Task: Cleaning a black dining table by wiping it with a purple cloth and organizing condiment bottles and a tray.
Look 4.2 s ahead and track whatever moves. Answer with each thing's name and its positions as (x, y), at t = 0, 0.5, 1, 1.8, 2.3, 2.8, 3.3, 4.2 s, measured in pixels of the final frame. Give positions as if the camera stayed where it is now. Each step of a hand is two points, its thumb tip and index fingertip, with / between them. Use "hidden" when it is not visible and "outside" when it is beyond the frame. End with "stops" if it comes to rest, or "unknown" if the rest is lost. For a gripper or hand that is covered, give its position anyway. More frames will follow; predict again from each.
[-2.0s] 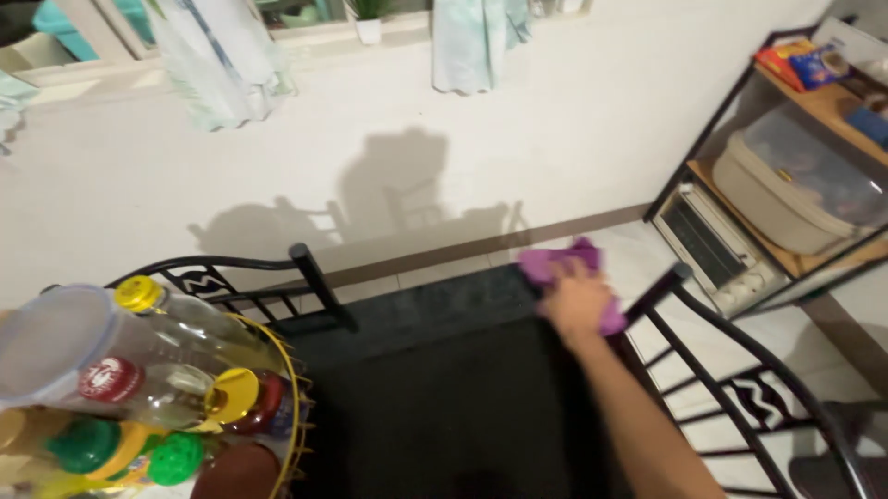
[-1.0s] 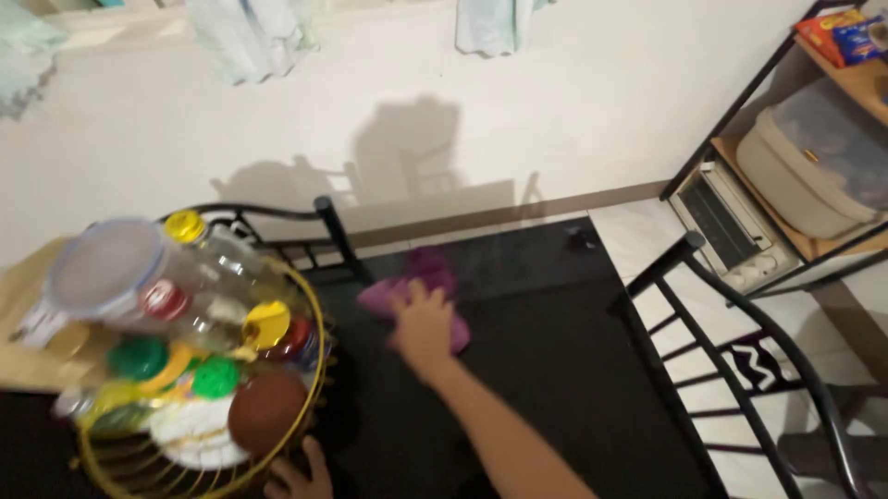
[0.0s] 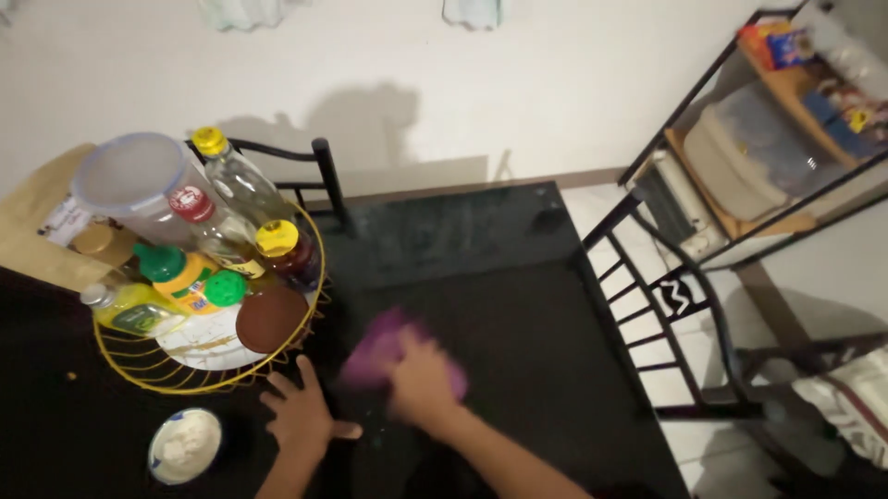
purple cloth: (395, 358) (585, 284) (532, 275) (600, 361) (600, 329) (579, 259) (505, 346) (589, 390)
left hand: (358, 432)/(300, 356) (360, 432)/(300, 358) (358, 436)/(301, 359) (356, 440)/(295, 363) (361, 437)/(300, 359) (361, 433)/(300, 358) (368, 424)/(309, 348) (257, 354)/(284, 354)
right hand: (402, 380)/(390, 356) (557, 284)/(583, 256) (532, 276)/(534, 253) (603, 359)/(584, 338) (603, 330)/(592, 320) (564, 275)/(564, 251) (525, 342)/(535, 339) (598, 378)/(622, 369)

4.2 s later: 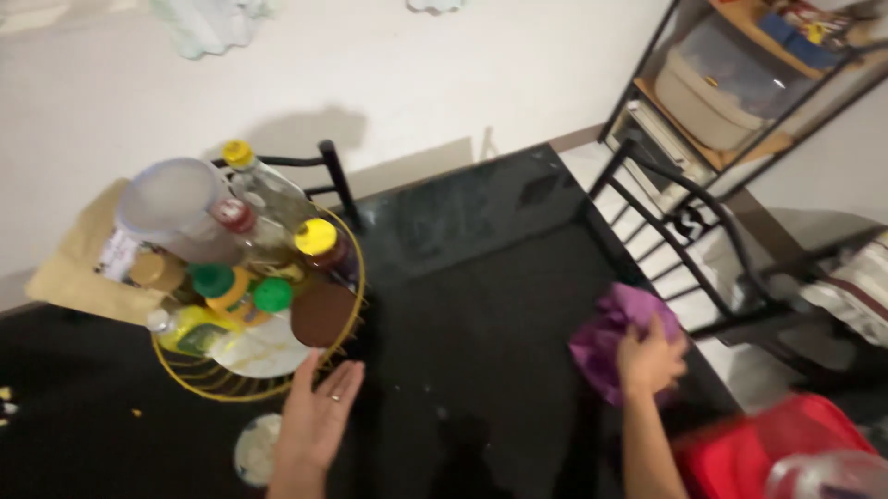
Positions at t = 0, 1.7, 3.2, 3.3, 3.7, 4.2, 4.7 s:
purple cloth: (624, 340) (433, 340) (597, 449) (610, 455) (627, 465) (617, 464) (381, 399)
yellow wire basket of condiments: (253, 291) (248, 305) (574, 243) (597, 245) (614, 235) (605, 222) (605, 222)
left hand: (308, 361)/(330, 357) (256, 398)/(294, 366) (528, 333)/(501, 299) (550, 335)/(527, 304) (557, 309)/(546, 295) (542, 315)/(515, 290) (310, 471)/(258, 405)
right hand: (632, 327)/(653, 315) (436, 362)/(413, 329) (601, 466)/(614, 438) (609, 472)/(624, 443) (627, 482)/(643, 460) (596, 476)/(620, 438) (369, 398)/(367, 358)

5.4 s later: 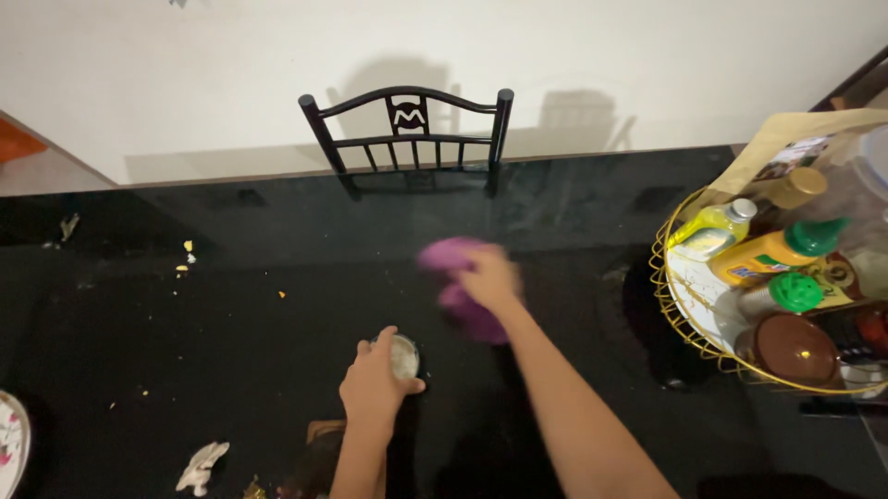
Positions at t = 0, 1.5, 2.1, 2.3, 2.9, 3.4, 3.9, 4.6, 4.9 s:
purple cloth: (469, 284) (430, 350) (604, 420) (432, 379) (529, 314) (569, 390) (528, 467) (603, 475) (589, 479)
small bowl with white contents: (400, 359) (358, 351) (396, 367) (378, 371) (349, 377) (353, 363) (501, 403) outside outside
left hand: (422, 395)/(392, 334) (385, 371)/(342, 324) (421, 395)/(370, 313) (408, 399)/(353, 313) (383, 400)/(323, 320) (382, 385)/(313, 302) (519, 427)/(469, 356) outside outside
right hand: (458, 273)/(460, 257) (430, 347)/(435, 318) (574, 422)/(611, 405) (424, 372)/(423, 340) (510, 323)/(562, 325) (569, 387)/(576, 354) (542, 448)/(554, 411) (597, 485)/(611, 446) (568, 483)/(596, 452)

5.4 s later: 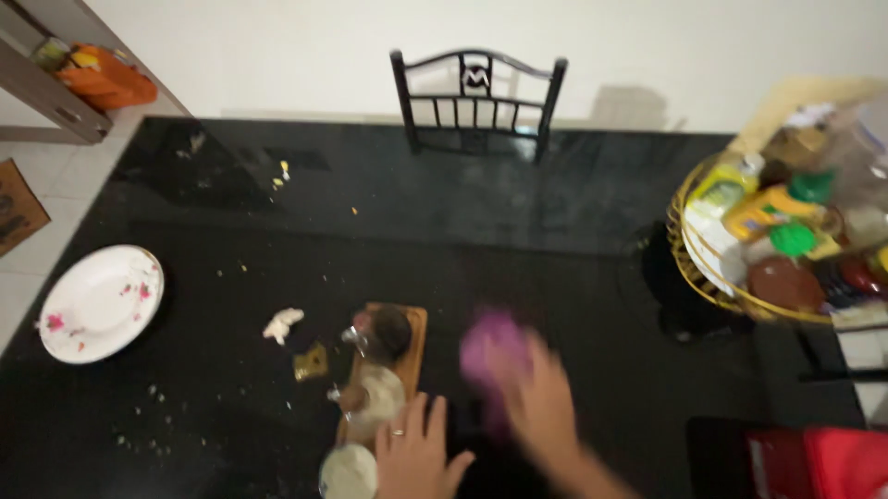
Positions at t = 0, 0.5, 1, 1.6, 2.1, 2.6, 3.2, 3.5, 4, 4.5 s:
purple cloth: (497, 363) (447, 252) (664, 337) (480, 217) (686, 333) (625, 314) (479, 262) (636, 318) (508, 282) (719, 399)
left hand: (466, 460)/(436, 390) (445, 431)/(438, 405) (526, 377)/(506, 304) (517, 370)/(499, 295) (516, 373)/(498, 301) (519, 372)/(503, 297) (473, 315)/(451, 272) (475, 286)/(452, 245) (462, 302)/(440, 268) (510, 348)/(487, 291)
right hand: (503, 382)/(500, 356) (438, 267)/(425, 243) (676, 330)/(694, 303) (490, 215)/(497, 187) (681, 312)/(709, 320) (646, 305)/(652, 282) (491, 245)/(494, 232) (647, 310)/(664, 281) (496, 294)/(508, 259) (728, 389)/(762, 376)

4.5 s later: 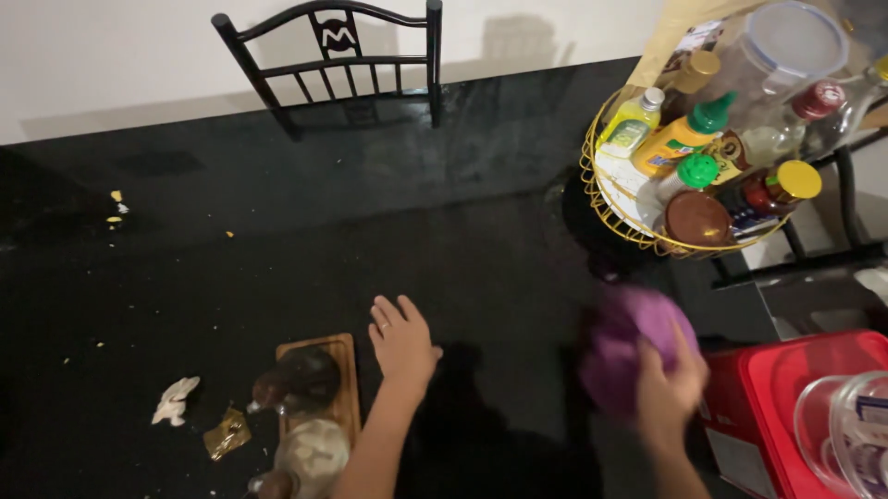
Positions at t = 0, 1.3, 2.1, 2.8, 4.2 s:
purple cloth: (635, 349) (651, 478) (389, 211) (541, 246) (350, 147)
left hand: (435, 350)/(396, 296) (402, 298)/(379, 264) (345, 305)/(335, 289) (434, 325)/(387, 250) (413, 313)/(372, 256)
right hand: (642, 339)/(667, 317) (644, 488)/(684, 462) (402, 201)/(413, 159) (517, 243)/(539, 208) (335, 157)/(353, 132)

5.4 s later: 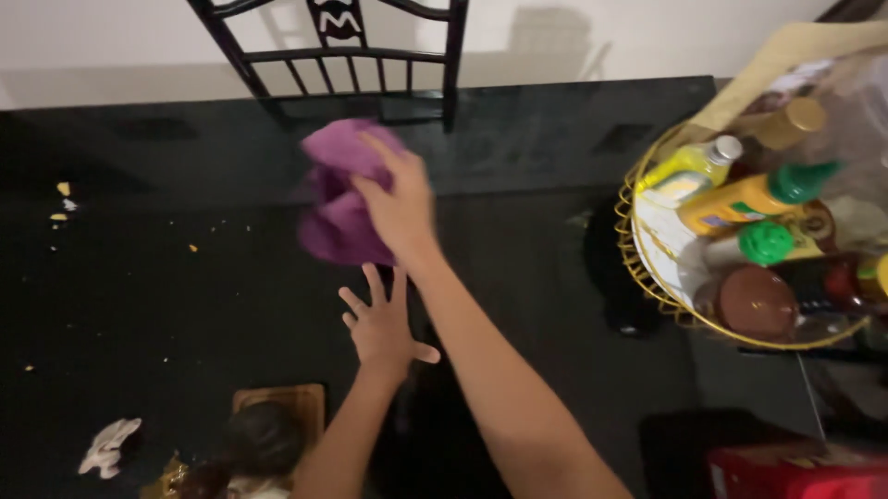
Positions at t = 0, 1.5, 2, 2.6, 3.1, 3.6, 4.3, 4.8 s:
purple cloth: (352, 191) (411, 296) (673, 412) (695, 295) (561, 296) (582, 313) (553, 377) (306, 371)
yellow wire basket of condiments: (760, 219) (760, 219) (707, 180) (665, 138) (655, 140) (647, 134) stops
left hand: (431, 357)/(395, 261) (562, 271)/(564, 254) (662, 244)/(678, 283) (639, 175)/(642, 204) (638, 183)/(620, 218) (466, 194)/(473, 177) (111, 399)/(104, 363) outside/(57, 464)
right hand: (357, 180)/(366, 133) (433, 296)/(435, 280) (683, 415)/(734, 395) (675, 287)/(714, 287) (575, 287)/(580, 269) (559, 311)/(606, 293) (541, 383)/(563, 360) (312, 347)/(312, 318)

